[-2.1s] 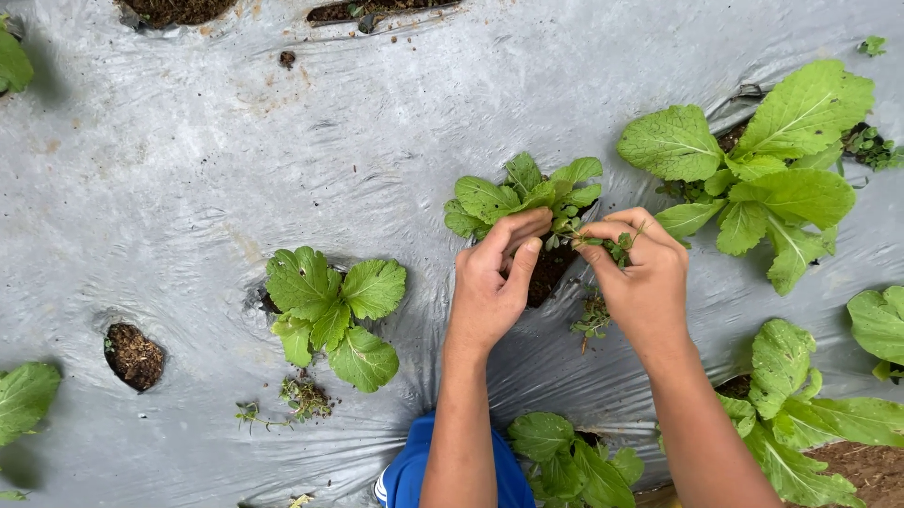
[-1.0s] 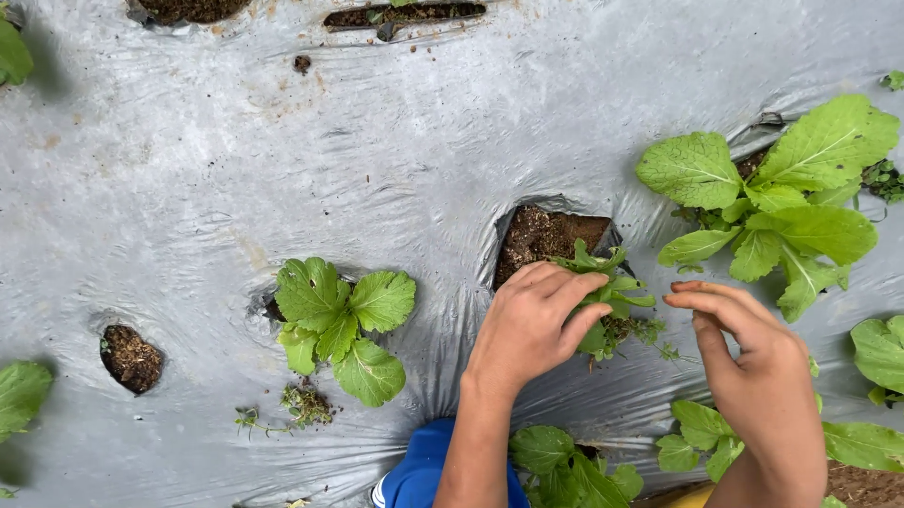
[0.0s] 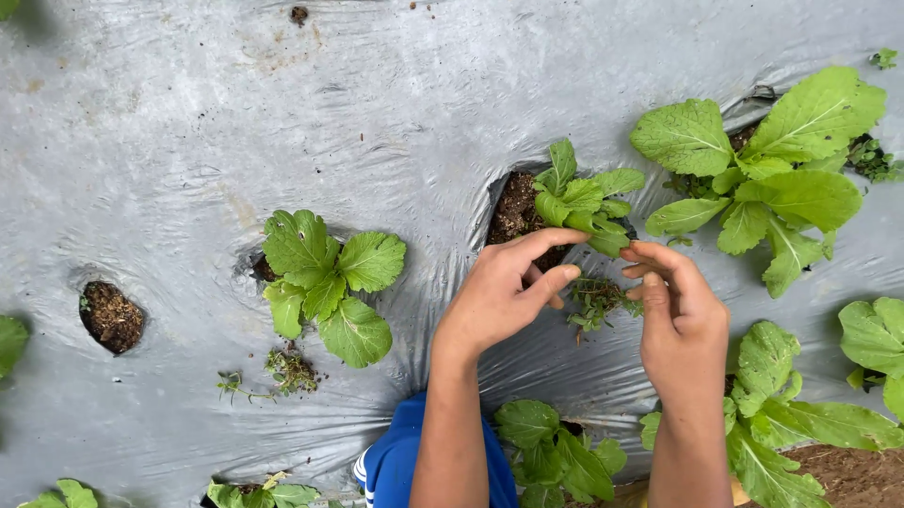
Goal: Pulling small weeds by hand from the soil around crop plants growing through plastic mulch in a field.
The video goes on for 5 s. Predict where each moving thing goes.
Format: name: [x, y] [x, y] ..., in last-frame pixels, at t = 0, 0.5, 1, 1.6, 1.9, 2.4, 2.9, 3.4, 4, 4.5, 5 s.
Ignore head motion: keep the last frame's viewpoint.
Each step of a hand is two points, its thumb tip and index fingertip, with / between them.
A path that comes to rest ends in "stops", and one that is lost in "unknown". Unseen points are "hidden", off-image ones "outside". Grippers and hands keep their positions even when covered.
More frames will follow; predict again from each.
left hand: [575, 270]/[587, 239] [513, 222]/[528, 197] [497, 213]/[514, 194] [508, 218]/[519, 199] [510, 219]/[523, 200] [524, 222]/[529, 203] [565, 253]/[567, 233] [660, 340]/[676, 317] outside outside outside
right hand: [654, 271]/[634, 251] [527, 245]/[529, 233] [529, 249]/[529, 251] [518, 261]/[512, 255] [560, 237]/[555, 232] [547, 258]/[542, 257] [625, 314]/[622, 302] [651, 341]/[654, 333] outside outside outside

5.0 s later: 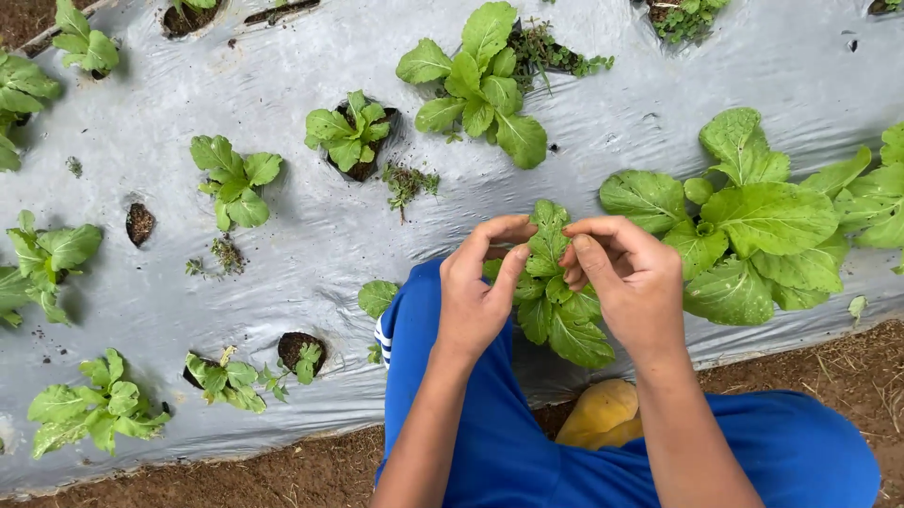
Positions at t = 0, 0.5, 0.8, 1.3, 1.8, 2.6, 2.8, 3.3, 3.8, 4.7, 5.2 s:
thin-stemmed weed bunch: hidden hidden hidden [500, 87] [529, 76] [526, 73] [526, 72] [535, 61] [524, 68] [469, 139] [469, 139]
left hand: [523, 245]/[526, 216] [515, 158]/[521, 154] [501, 109]/[513, 80] [463, 78]/[476, 58] [463, 64]/[476, 43] [468, 65]/[480, 44] [471, 63]/[484, 44] [477, 61]/[486, 39] [478, 61]/[481, 40] [463, 54]/[467, 39] [456, 46]/[466, 28]
right hand: [578, 236]/[569, 232] [564, 169]/[553, 170] [549, 127]/[539, 130] [507, 111]/[520, 89] [543, 85]/[540, 94] [531, 88]/[527, 87] [526, 80]/[524, 81] [540, 64]/[540, 67] [535, 71]/[535, 71] [485, 143]/[481, 125] [478, 143]/[470, 139]

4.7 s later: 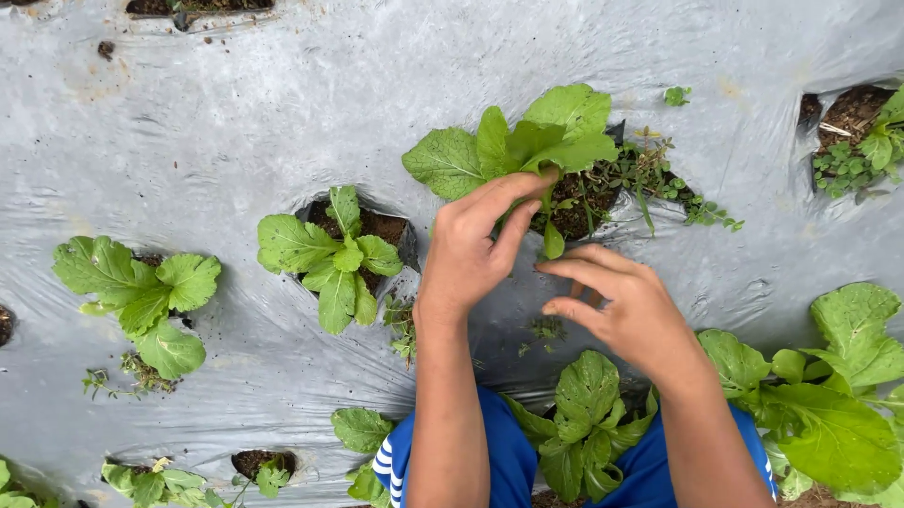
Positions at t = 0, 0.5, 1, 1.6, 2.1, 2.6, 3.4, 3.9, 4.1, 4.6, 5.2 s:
small leafy weed tuft: hidden [517, 277] hidden hidden [497, 307] stops
left hand: [540, 199]/[554, 185] [531, 187]/[557, 169] [525, 185]/[556, 169] [528, 189]/[548, 168] [543, 186]/[543, 166] [535, 177]/[538, 161] [482, 166]/[488, 148] [506, 205]/[501, 171] [495, 184]/[507, 159] [497, 183]/[515, 157] [494, 180]/[514, 156]
right hand: [545, 306]/[539, 270] [521, 270]/[511, 265] [509, 246]/[513, 233] [534, 242]/[523, 235] [582, 255]/[565, 251] [512, 281]/[501, 273] [508, 207]/[510, 211] [513, 210]/[509, 207] [513, 210]/[513, 208] [525, 208]/[514, 214] [526, 208]/[521, 213]

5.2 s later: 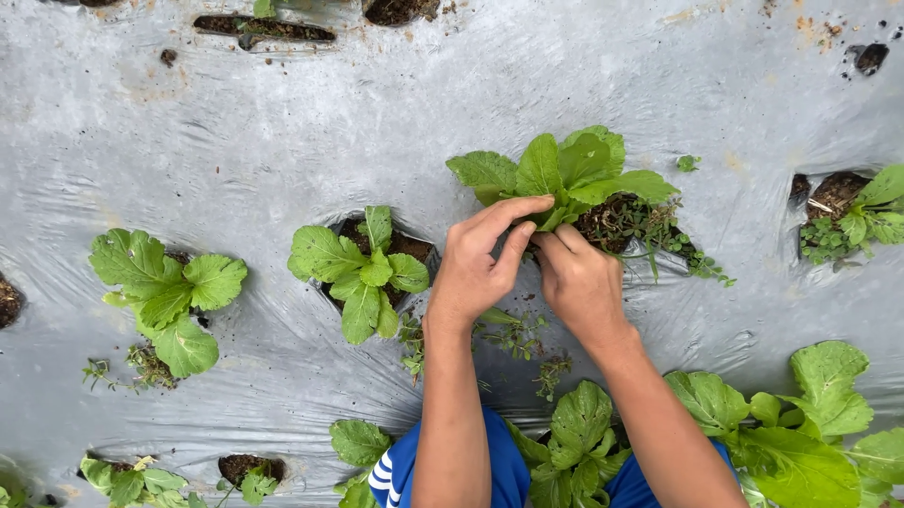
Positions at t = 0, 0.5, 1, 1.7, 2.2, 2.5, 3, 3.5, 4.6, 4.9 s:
left hand: [529, 219]/[551, 200] [525, 213]/[550, 193] [533, 218]/[560, 201] [529, 215]/[556, 201] [535, 217]/[563, 204] [532, 217]/[560, 201] [525, 211]/[551, 195] [506, 200]/[533, 185] [528, 206]/[541, 187] [563, 251]/[568, 225]
right hand: [543, 243]/[538, 247] [541, 345]/[525, 344] [546, 244]/[546, 254] [536, 237]/[540, 243] [534, 242]/[535, 242] [536, 241]/[534, 234] [525, 291]/[524, 284] [514, 232]/[512, 231] [581, 275]/[577, 271] [595, 256]/[601, 262]

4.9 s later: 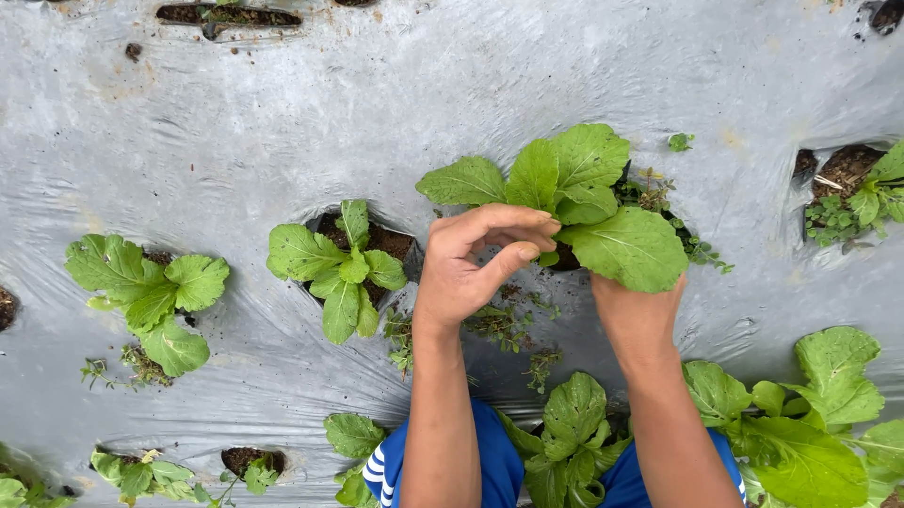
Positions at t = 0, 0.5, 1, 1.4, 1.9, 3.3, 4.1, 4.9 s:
weed clump with soil-covered roots: [650, 195] [650, 195] [646, 204] [620, 207] [624, 202] [629, 218] [633, 212] [628, 226]
left hand: [541, 246]/[545, 218] [539, 239]/[588, 172] [530, 197]/[510, 150] [535, 211]/[498, 133] [603, 236]/[632, 194] [593, 230]/[615, 207] [586, 229]/[611, 196] [587, 223]/[614, 187]
right hand: [585, 246]/[591, 253] [624, 229]/[630, 197] [622, 219]/[644, 188] [582, 217]/[601, 199] [602, 205]/[615, 191] [629, 217]/[637, 243] [625, 229]/[623, 213] [621, 218]/[631, 243]

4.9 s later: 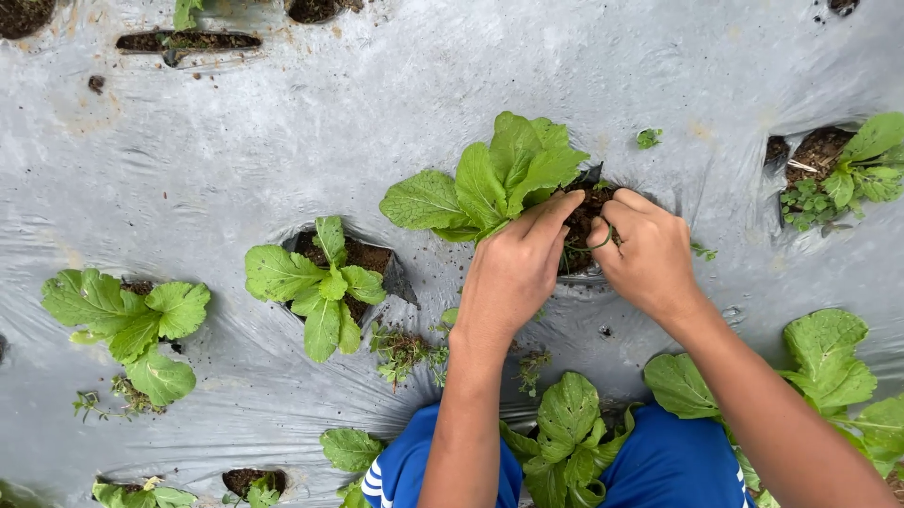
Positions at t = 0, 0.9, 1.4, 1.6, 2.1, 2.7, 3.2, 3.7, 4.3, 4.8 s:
weed clump with soil-covered roots: [605, 226] [610, 234] [617, 236] [618, 230] [634, 228] [638, 226] [630, 231] [637, 229] [649, 220] [686, 230]
left hand: [561, 227]/[584, 190] [565, 229]/[589, 191] [563, 228]/[588, 192] [561, 228]/[584, 195] [562, 240]/[580, 196] [583, 253]/[587, 223] [627, 269]/[639, 240] [614, 269]/[627, 250] [606, 268]/[630, 244] [604, 262]/[616, 229]
right hand: [599, 217]/[611, 241] [616, 214]/[633, 250] [623, 217]/[647, 252] [624, 216]/[647, 251] [658, 199]/[671, 232] [605, 314]/[606, 310] [652, 256]/[657, 241] [670, 269]/[663, 257] [641, 219]/[632, 217] [682, 215]/[672, 216]

